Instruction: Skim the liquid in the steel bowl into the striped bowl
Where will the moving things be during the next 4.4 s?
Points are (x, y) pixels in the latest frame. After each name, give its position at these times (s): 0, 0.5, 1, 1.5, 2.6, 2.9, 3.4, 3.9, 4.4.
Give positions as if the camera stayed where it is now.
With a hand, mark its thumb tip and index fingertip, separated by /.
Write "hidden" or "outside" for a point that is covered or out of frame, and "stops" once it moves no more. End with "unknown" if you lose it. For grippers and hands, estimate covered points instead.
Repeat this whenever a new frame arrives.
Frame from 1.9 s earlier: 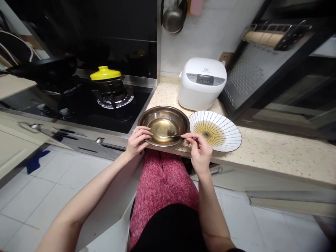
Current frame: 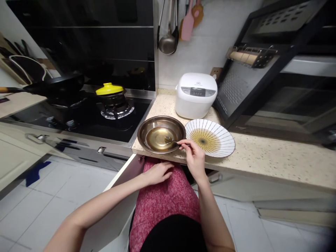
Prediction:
left hand: (171, 174)/(175, 169) (183, 171)/(186, 172) (150, 149)/(158, 146) (147, 150)/(152, 139) (147, 147)/(143, 144) (148, 150)/(143, 145) (146, 158)/(143, 146) (146, 155)/(142, 145) (148, 157)/(143, 145)
right hand: (184, 144)/(178, 144) (185, 144)/(179, 145) (183, 145)/(178, 145) (180, 146)/(177, 146) stops

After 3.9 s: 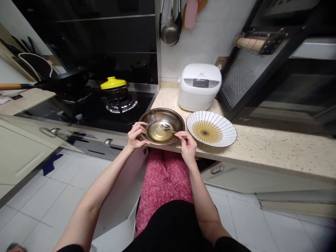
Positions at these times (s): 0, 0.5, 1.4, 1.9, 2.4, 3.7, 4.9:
metal spoon: (174, 132) (177, 134) hidden hidden (182, 132) (176, 136) (177, 136)
left hand: (150, 145)/(146, 136) (152, 147)/(147, 137) (155, 147)/(150, 135) (155, 147)/(150, 136) (154, 146)/(151, 135) (153, 145)/(153, 137) (152, 142)/(154, 141)

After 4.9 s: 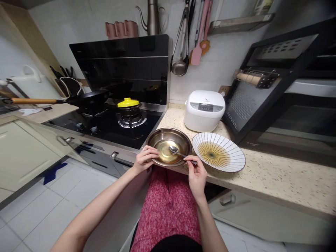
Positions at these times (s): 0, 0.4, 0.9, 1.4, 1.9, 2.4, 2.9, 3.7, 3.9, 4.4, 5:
metal spoon: (182, 155) (183, 154) (182, 153) (183, 152) (182, 157) (181, 156) (179, 156) (188, 151) (192, 149) (212, 150) (213, 154)
right hand: (189, 161)/(186, 161) (190, 161)/(186, 161) (189, 158)/(185, 158) (189, 158)/(184, 157) (190, 160)/(185, 161) (191, 161)/(186, 165) (193, 161)/(188, 165) (202, 157)/(196, 161) (208, 155)/(200, 158) (231, 159)/(222, 160) (215, 163)/(211, 162)

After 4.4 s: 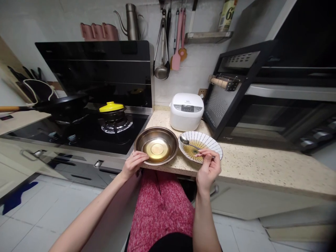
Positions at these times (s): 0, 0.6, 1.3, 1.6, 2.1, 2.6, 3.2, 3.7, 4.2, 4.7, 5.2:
metal spoon: (195, 147) (195, 150) (192, 152) (174, 155) (169, 155) (167, 156) (171, 154) (179, 151) (200, 151) (198, 152) (190, 152)
right hand: (209, 153)/(203, 155) (198, 158)/(194, 158) (202, 161)/(197, 161) (183, 160)/(178, 161) (176, 159)/(171, 161) (177, 157)/(173, 160) (183, 158)/(178, 160) (192, 157)/(187, 159) (215, 160)/(210, 160) (201, 160)/(195, 160) (201, 165)/(196, 164)

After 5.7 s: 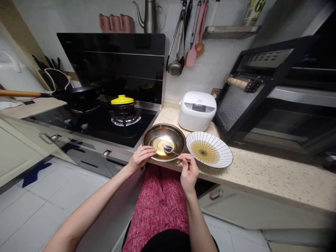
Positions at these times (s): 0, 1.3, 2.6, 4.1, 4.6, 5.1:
metal spoon: (176, 154) (186, 151) (209, 152) (172, 154) (181, 152) (194, 150)
right hand: (185, 159)/(180, 160) (200, 158)/(195, 159) (215, 164)/(209, 162) (186, 155)/(182, 158) (197, 157)/(192, 158) (211, 158)/(207, 159)

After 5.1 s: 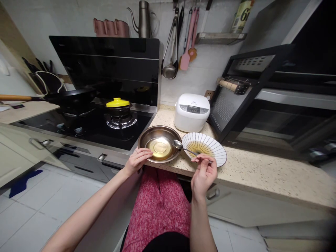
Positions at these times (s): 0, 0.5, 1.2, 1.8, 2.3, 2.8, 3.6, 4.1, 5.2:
metal spoon: (189, 150) (206, 153) (200, 152) (176, 154) (171, 155) (168, 156) (177, 153) (199, 153) (187, 153)
right hand: (206, 158)/(202, 159) (219, 160)/(214, 160) (204, 160)/(199, 158) (185, 160)/(180, 161) (178, 157)/(174, 160) (181, 156)/(178, 158) (193, 158)/(189, 159) (216, 161)/(211, 161) (200, 164)/(194, 163)

